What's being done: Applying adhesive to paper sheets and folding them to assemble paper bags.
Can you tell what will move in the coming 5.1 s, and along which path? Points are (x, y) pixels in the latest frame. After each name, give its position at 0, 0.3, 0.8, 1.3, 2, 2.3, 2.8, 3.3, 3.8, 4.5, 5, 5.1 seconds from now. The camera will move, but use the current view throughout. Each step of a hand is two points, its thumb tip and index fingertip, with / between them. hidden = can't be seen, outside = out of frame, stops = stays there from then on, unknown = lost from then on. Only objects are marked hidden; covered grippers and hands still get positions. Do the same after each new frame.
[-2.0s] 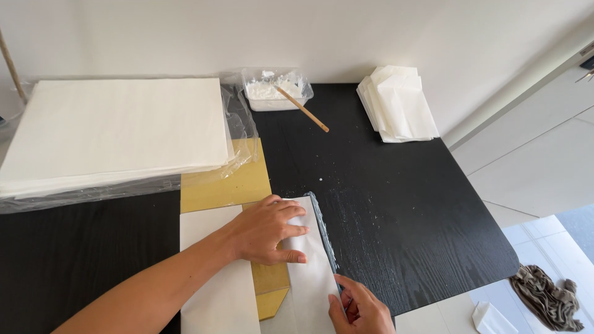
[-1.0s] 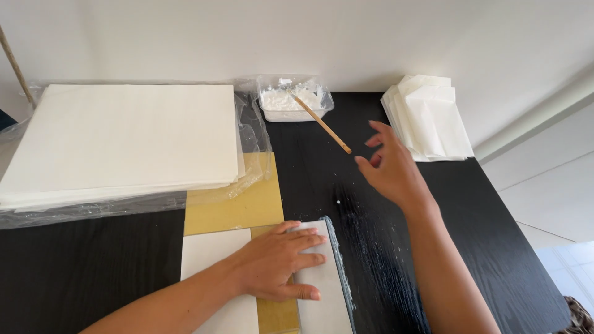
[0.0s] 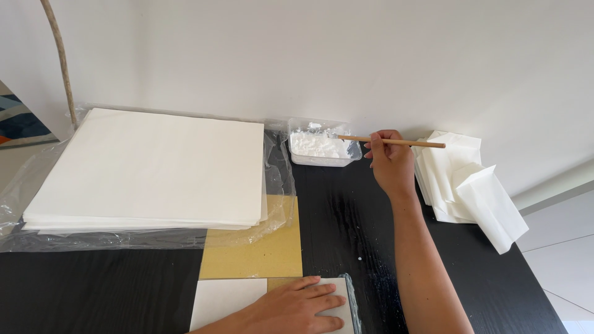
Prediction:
wooden-handled glue brush: (390, 141) (371, 148) (385, 143) (396, 136) (381, 139) (377, 143) (382, 137) (385, 139) (375, 143) (417, 132) (485, 287) (471, 306)
left hand: (326, 333)/(336, 328) (326, 330)/(335, 328) (325, 329)/(338, 326) (321, 324)/(336, 320) (322, 332)/(336, 328) outside/(338, 329) (324, 331)/(337, 328) (323, 328)/(336, 325) (320, 322)/(337, 319) outside/(336, 328) outside/(341, 333) outside/(341, 332)
right hand: (376, 135)/(372, 141) (361, 148)/(356, 147) (375, 143)/(373, 141) (388, 130)/(383, 140) (373, 140)/(372, 139) (371, 147)/(366, 144) (370, 135)/(367, 138) (378, 141)/(373, 140) (365, 145)/(357, 145) (400, 129)/(396, 127) (434, 283)/(440, 272) (425, 299)/(427, 293)

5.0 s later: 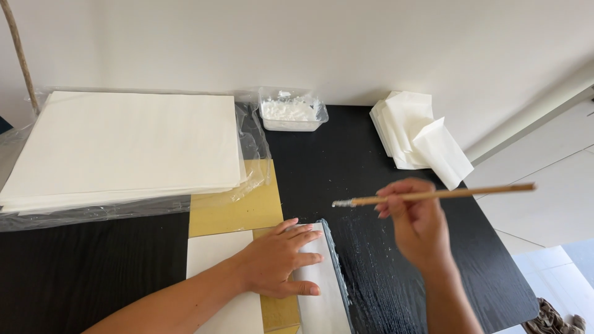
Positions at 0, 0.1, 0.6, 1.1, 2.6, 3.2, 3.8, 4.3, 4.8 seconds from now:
wooden-handled glue brush: (429, 195) (420, 213) (410, 225) (407, 223) (392, 237) (430, 268) (408, 267) (433, 279) (397, 258)
left hand: (318, 290)/(323, 262) (319, 290)/(322, 261) (317, 286)/(323, 256) (320, 286)/(317, 248) (319, 274)/(310, 244) (319, 273)/(310, 243) (319, 273)/(309, 243) (317, 272)/(309, 242) (322, 274)/(307, 246)
right hand: (391, 199)/(395, 190) (385, 215)/(387, 210) (379, 222)/(379, 223) (376, 223)/(377, 225) (361, 232)/(363, 234) (392, 261)/(391, 263) (368, 257)/(365, 257) (383, 265)/(387, 260) (362, 252)/(362, 249)

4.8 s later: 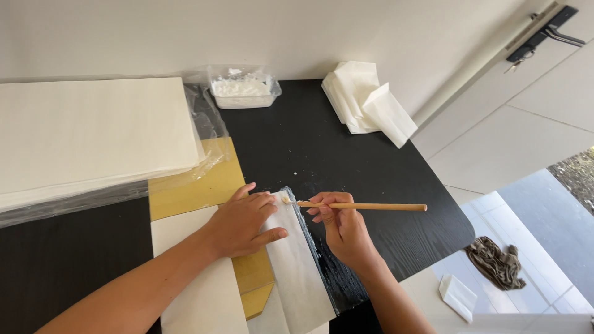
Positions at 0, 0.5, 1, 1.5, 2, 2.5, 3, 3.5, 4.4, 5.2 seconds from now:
wooden-handled glue brush: (355, 206) (382, 226) (377, 221) (410, 260) (397, 250) (419, 263) (408, 262) (422, 296) (284, 49) (313, 67)
left hand: (290, 233)/(275, 213) (287, 232)/(276, 209) (286, 232)/(276, 209) (286, 232)/(275, 210) (286, 232)/(275, 210) (286, 232)/(276, 210) (286, 233)/(275, 211) (285, 230)/(275, 209) (284, 219)/(277, 211) (286, 223)/(275, 214)
right hand: (323, 206)/(323, 204) (347, 232)/(348, 230) (342, 227)/(341, 227) (362, 245)/(372, 247) (353, 247)/(357, 248) (368, 258)/(368, 241) (359, 266)/(357, 266) (377, 309)/(373, 312) (262, 58)/(262, 61) (288, 66)/(290, 66)

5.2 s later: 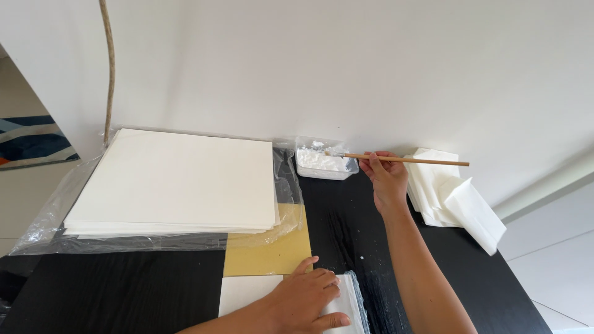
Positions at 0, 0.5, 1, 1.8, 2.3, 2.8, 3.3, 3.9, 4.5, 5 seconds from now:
wooden-handled glue brush: (397, 160) outside outside outside outside outside outside outside outside outside
left hand: (349, 321)/(334, 299) (343, 316)/(337, 294) (337, 317)/(336, 294) (333, 307)/(331, 299) stops
right hand: (373, 154)/(374, 154) (447, 332)/(454, 329) outside outside outside outside outside outside outside outside

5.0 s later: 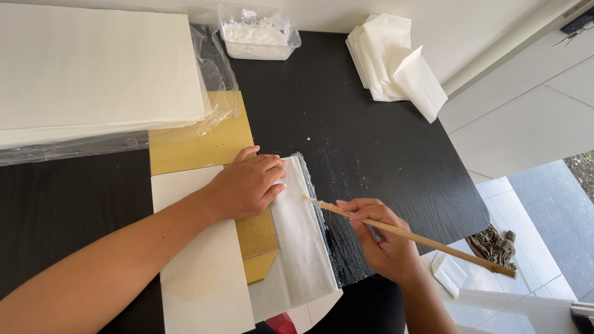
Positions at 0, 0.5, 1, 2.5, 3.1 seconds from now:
wooden-handled glue brush: (403, 233) (427, 264) (429, 278) (354, 116) (371, 125)
right hand: (356, 222)/(353, 220) (374, 264)/(369, 267) (385, 301)/(382, 294) (324, 145)/(324, 135) (327, 136)/(333, 130)

